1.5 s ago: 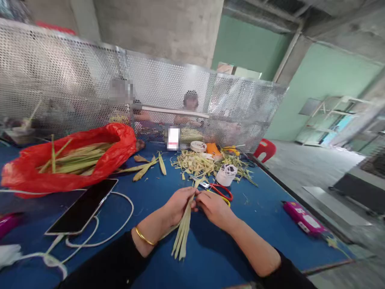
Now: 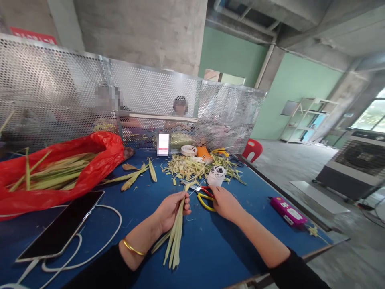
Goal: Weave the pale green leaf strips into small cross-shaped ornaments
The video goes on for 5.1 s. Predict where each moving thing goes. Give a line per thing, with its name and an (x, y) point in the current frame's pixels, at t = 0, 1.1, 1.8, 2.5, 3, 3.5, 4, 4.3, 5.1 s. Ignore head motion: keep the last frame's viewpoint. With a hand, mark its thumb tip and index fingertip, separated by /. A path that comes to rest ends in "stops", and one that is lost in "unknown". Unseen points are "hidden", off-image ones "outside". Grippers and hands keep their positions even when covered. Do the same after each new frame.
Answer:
bundle of pale green leaf strips: (177, 226) (176, 224) (152, 212) (164, 213) (164, 212) (163, 213) (183, 191) (192, 192) (195, 198)
scissors with red and yellow handles: (205, 196) (224, 202) (211, 205) (215, 206) stops
piece of thin white string: hidden hidden hidden hidden (183, 184) (186, 182) (189, 186) (191, 188) (190, 191)
left hand: (187, 193)/(188, 196) (185, 191)/(186, 194) (174, 181)/(171, 186) (183, 187)/(182, 192) (178, 182)/(181, 186) (180, 184)/(184, 190) (180, 191)/(184, 196) (187, 192)/(189, 198) (189, 194)/(190, 201)
right hand: (217, 202)/(208, 188) (218, 192)/(218, 199) (202, 195)/(199, 192) (181, 189)/(182, 195) (189, 182)/(190, 186) (191, 182)/(193, 186) (193, 187)/(195, 193) (191, 183)/(196, 188) (188, 186)/(192, 193)

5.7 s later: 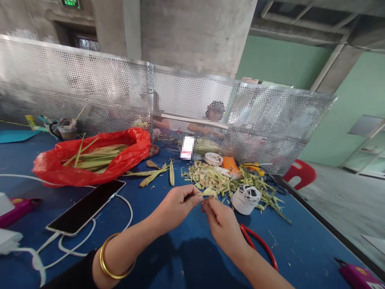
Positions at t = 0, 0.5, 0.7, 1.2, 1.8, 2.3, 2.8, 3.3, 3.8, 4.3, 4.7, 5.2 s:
bundle of pale green leaf strips: (206, 193) (204, 193) (205, 193) (219, 226) (205, 193) (211, 209) (208, 219) (176, 233) (179, 244) (181, 240) (182, 243) (184, 242)
piece of thin white string: (203, 199) (199, 202) (198, 203) (213, 215) (200, 203) (200, 202) (199, 202) (199, 202) hidden hidden hidden hidden
left hand: (201, 197)/(201, 206) (196, 192)/(199, 198) (198, 193)/(199, 200) (211, 224)/(214, 235) (196, 198)/(199, 203) (206, 209)/(208, 218) (198, 216)/(204, 226) (201, 195)/(202, 202) (204, 207)/(208, 210) (203, 204)/(205, 207) (200, 203)/(203, 204) (200, 203)/(203, 205)
right hand: (204, 205)/(205, 216) (205, 212)/(201, 222) (204, 215)/(203, 229) (211, 202)/(214, 212) (207, 213)/(203, 222) (205, 201)/(209, 213) (211, 206)/(206, 215) (204, 211)/(200, 219) (203, 217)/(200, 229) (210, 200)/(208, 207) (201, 212)/(197, 211) (200, 210)/(199, 216)

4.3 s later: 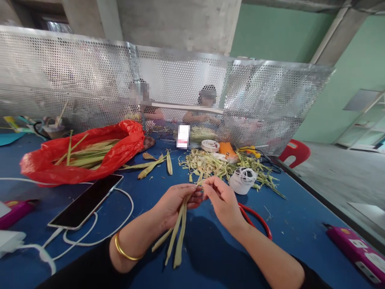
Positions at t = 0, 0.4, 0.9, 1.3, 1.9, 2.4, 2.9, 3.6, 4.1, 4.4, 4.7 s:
bundle of pale green leaf strips: (180, 223) (182, 226) (184, 225) (184, 229) (185, 232) (191, 264) (190, 251) (191, 256) (190, 258) stops
piece of thin white string: hidden hidden hidden (199, 202) (200, 202) (197, 203) (192, 198) (194, 204) stops
left hand: (199, 189)/(202, 191) (197, 188)/(200, 189) (197, 189)/(200, 190) (200, 195)/(204, 196) (179, 257)/(184, 226) (195, 204)/(199, 202) (193, 199)/(193, 203) (197, 199)/(195, 203) stops
right hand: (206, 185)/(204, 191) (199, 197)/(195, 196) (197, 195)/(197, 200) (199, 193)/(202, 197) (199, 191)/(201, 194) (199, 200)/(202, 202) (198, 207)/(192, 206) (195, 207)/(199, 214) (201, 213)/(200, 213) (201, 217)/(202, 218) (201, 205)/(200, 208)

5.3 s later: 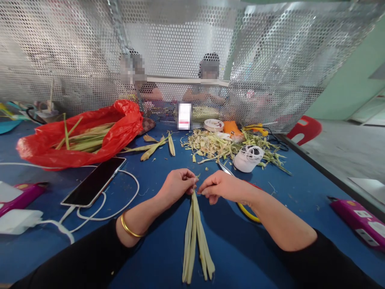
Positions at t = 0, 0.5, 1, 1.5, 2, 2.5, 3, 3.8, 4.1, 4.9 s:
bundle of pale green leaf strips: (196, 229) (196, 226) (198, 233) (200, 236) (197, 238) (198, 240) (198, 236) (198, 230) (199, 232) (196, 229)
piece of thin white string: (196, 187) (194, 181) (198, 182) (201, 182) (201, 183) (201, 184) (198, 184) (200, 182) (199, 182) (198, 179)
left hand: (200, 179)/(196, 181) (199, 178)/(197, 180) (200, 185)/(201, 189) (204, 183)/(202, 190) (200, 187)/(192, 194) (203, 189)/(201, 198) (201, 180)/(201, 190) (202, 184)/(199, 183) (196, 182)/(197, 183) (195, 176)/(197, 180)
right hand: (203, 193)/(198, 196) (201, 180)/(203, 183) (200, 179)/(201, 182) (201, 176)/(203, 180) (199, 181)/(197, 187) (203, 179)/(204, 184) (200, 183)/(201, 184) (204, 177)/(200, 172) (203, 183)/(197, 176) (202, 177)/(198, 174)

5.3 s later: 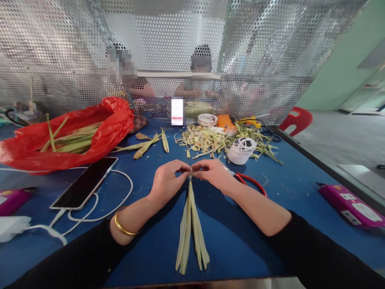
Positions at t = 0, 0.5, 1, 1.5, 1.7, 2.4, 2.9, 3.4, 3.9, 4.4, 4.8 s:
bundle of pale green leaf strips: (191, 221) (192, 222) (190, 219) (189, 211) (188, 211) (189, 214) (189, 213) (187, 214) (187, 213) (190, 221) (190, 221)
left hand: (188, 172)/(191, 173) (189, 171)/(191, 173) (188, 166)/(188, 171) (179, 163)/(179, 168) (181, 162)/(181, 167) (184, 166)/(182, 170) (185, 167)/(183, 173) (190, 175)/(192, 179) (190, 166)/(190, 171) (194, 177)/(195, 183) (194, 170)/(195, 174)
right hand: (193, 174)/(190, 172) (195, 170)/(195, 173) (201, 172)/(204, 174) (196, 176)/(200, 178) (190, 170)/(196, 175) (190, 173)/(197, 176) (191, 174)/(196, 177) (188, 170)/(193, 175) (193, 166)/(197, 170) (194, 165)/(192, 166) (191, 176)/(199, 179)

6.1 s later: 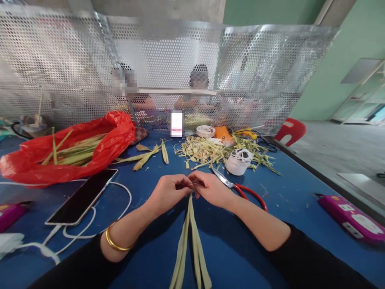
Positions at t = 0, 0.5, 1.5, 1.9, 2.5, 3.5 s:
bundle of pale green leaf strips: (190, 238) (186, 235) (185, 230) (184, 216) (186, 226) (185, 221)
piece of thin white string: (194, 189) (191, 188) (190, 184) (188, 177) stops
left hand: (189, 189)/(192, 190) (186, 186)/(191, 186) (186, 183)/(188, 187) (178, 179)/(178, 185) (189, 176)/(184, 182) (195, 184)/(186, 164)
right hand: (194, 186)/(188, 185) (194, 186)/(188, 183) (193, 180)/(194, 183) (197, 175)/(199, 179) (192, 179)/(195, 184) (190, 176)/(193, 183)

